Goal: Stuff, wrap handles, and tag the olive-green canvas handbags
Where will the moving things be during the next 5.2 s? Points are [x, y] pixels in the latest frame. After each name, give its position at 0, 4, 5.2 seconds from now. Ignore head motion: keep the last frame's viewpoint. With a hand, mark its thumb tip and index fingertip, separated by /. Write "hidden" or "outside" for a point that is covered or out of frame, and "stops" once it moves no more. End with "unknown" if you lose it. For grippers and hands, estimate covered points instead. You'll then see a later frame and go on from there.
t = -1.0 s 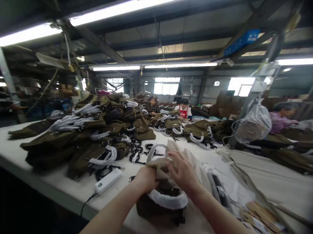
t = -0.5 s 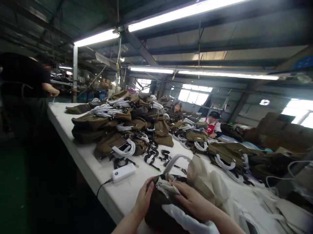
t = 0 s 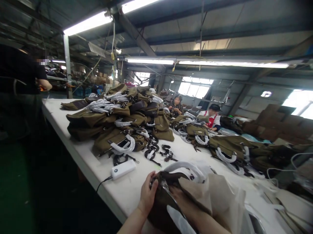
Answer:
olive-green canvas handbag with white-wrapped handles: [169, 207] [192, 221] [190, 215]
left hand: [156, 180]/[156, 174] [221, 233]/[219, 224] [182, 210]/[177, 196]

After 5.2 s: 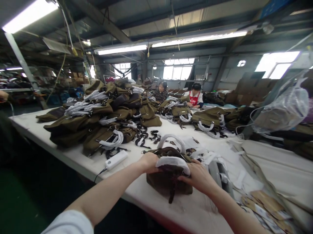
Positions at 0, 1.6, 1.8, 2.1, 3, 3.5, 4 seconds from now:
olive-green canvas handbag with white-wrapped handles: [169, 174] [166, 190] [169, 191] [166, 194] [177, 182] [175, 187] [175, 187]
left hand: [163, 172]/[160, 165] [184, 181]/[176, 183] [196, 183]/[183, 185] [196, 183]/[186, 187] [156, 160]/[157, 148] [168, 162]/[169, 162] [168, 160]/[162, 162]
right hand: [180, 177]/[183, 172] [202, 174]/[203, 190] [205, 176]/[203, 190] [205, 178]/[204, 195] [222, 186]/[222, 187] [194, 181]/[194, 172] [200, 177]/[196, 174]

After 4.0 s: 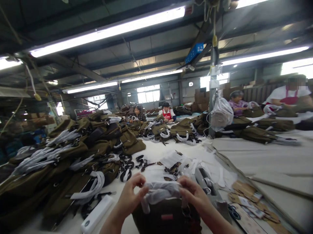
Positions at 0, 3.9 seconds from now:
olive-green canvas handbag with white-wrapped handles: [164, 213] [123, 213]
left hand: [149, 185]/[145, 190] outside
right hand: [178, 190]/[177, 189] outside

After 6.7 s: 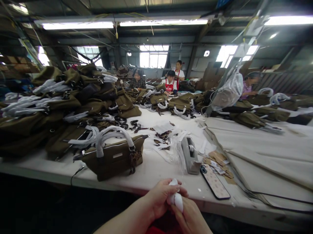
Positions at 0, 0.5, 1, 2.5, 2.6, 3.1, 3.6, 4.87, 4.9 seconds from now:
bunch of white serrated wrapping strips: [176, 196] [174, 196] [172, 188] [174, 192] [173, 193] [152, 176] [170, 190] [172, 191] [172, 191]
left hand: [180, 187]/[179, 184] [164, 169]/[166, 174] [176, 185]/[182, 191] [176, 200]/[178, 201] [176, 197]/[178, 198] [163, 176]/[160, 181] [177, 202]/[176, 197] [175, 199]/[176, 199] [176, 198]/[177, 199]
right hand: [171, 205]/[166, 206] [173, 203]/[167, 200] [175, 202]/[163, 222] [176, 190]/[175, 195] [176, 190]/[174, 195] [188, 182]/[186, 188] [172, 189]/[169, 189] stops

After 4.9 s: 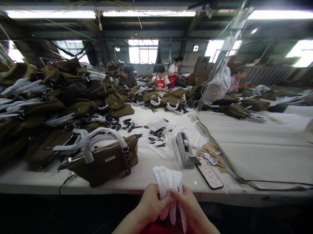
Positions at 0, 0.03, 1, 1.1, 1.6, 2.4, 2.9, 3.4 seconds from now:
right hand: [170, 188]/[168, 185] [170, 188]/[167, 186] [172, 190]/[169, 189] [173, 188]/[169, 189] [178, 186]/[175, 187] [174, 185]/[173, 190] [168, 191]/[166, 187] [166, 193]/[165, 190]

